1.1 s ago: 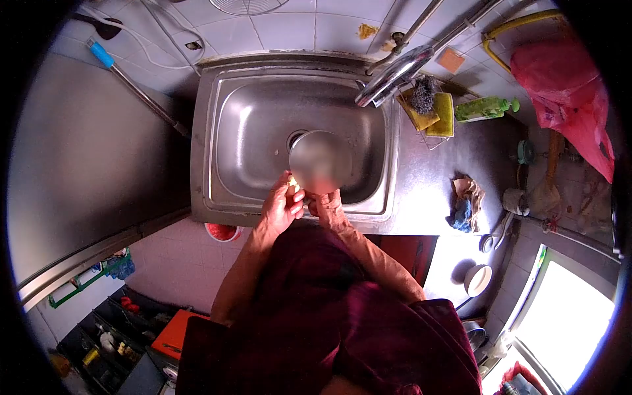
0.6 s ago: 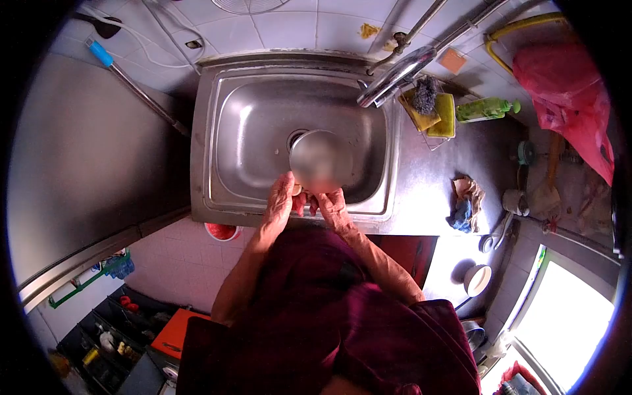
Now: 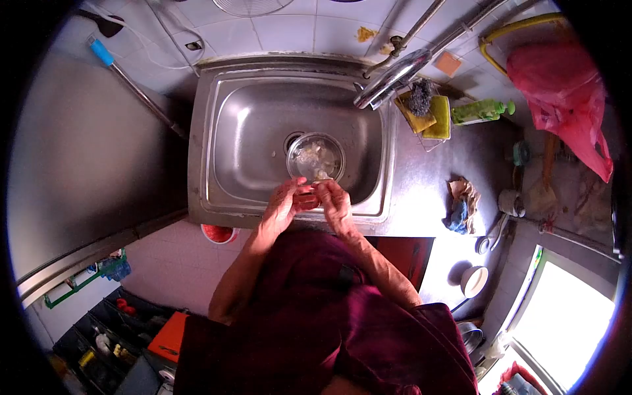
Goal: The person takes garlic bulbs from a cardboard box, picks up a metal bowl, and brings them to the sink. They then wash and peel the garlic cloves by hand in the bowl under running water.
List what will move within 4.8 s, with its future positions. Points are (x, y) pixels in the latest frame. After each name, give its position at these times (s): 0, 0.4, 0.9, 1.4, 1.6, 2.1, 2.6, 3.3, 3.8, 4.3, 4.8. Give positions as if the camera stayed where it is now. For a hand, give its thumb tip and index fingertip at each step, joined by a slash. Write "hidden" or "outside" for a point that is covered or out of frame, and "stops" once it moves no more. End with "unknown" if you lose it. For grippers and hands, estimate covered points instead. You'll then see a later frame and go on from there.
papery garlic skins: (304, 195) (306, 192) (277, 218) (176, 254) (186, 250) hidden hidden hidden hidden hidden hidden
left hand: (295, 179)/(305, 181) (293, 187)/(306, 188) (272, 212)/(279, 212) (168, 257)/(172, 253) (180, 249)/(180, 249) (215, 266)/(211, 261) (229, 281)/(225, 275) (240, 283)/(237, 282) (239, 282)/(238, 282) (236, 275)/(237, 272) (243, 276)/(240, 273)
right hand: (321, 187)/(315, 189) (304, 212)/(291, 193) (282, 230)/(280, 200) (298, 194)/(297, 180) (310, 200)/(308, 187) (311, 165)/(313, 142) (311, 161)/(311, 152) (313, 182)/(307, 171) (306, 174)/(309, 163) (313, 165)/(312, 156) (328, 163)/(326, 171)

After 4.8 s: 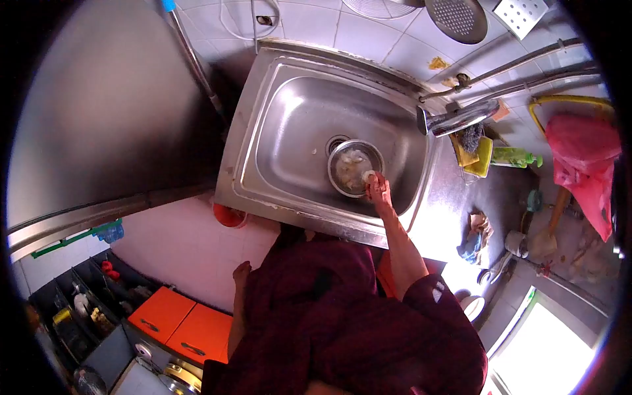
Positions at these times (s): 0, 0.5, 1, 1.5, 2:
left hand: (251, 267)/(248, 262) (258, 273)/(255, 271) (250, 298)/(247, 295) (238, 300)/(237, 292) (244, 309)/(247, 305)
right hand: (372, 173)/(367, 180) (347, 191)/(344, 179) (373, 181)/(374, 177) (366, 182)/(365, 173) (350, 162)/(349, 159)

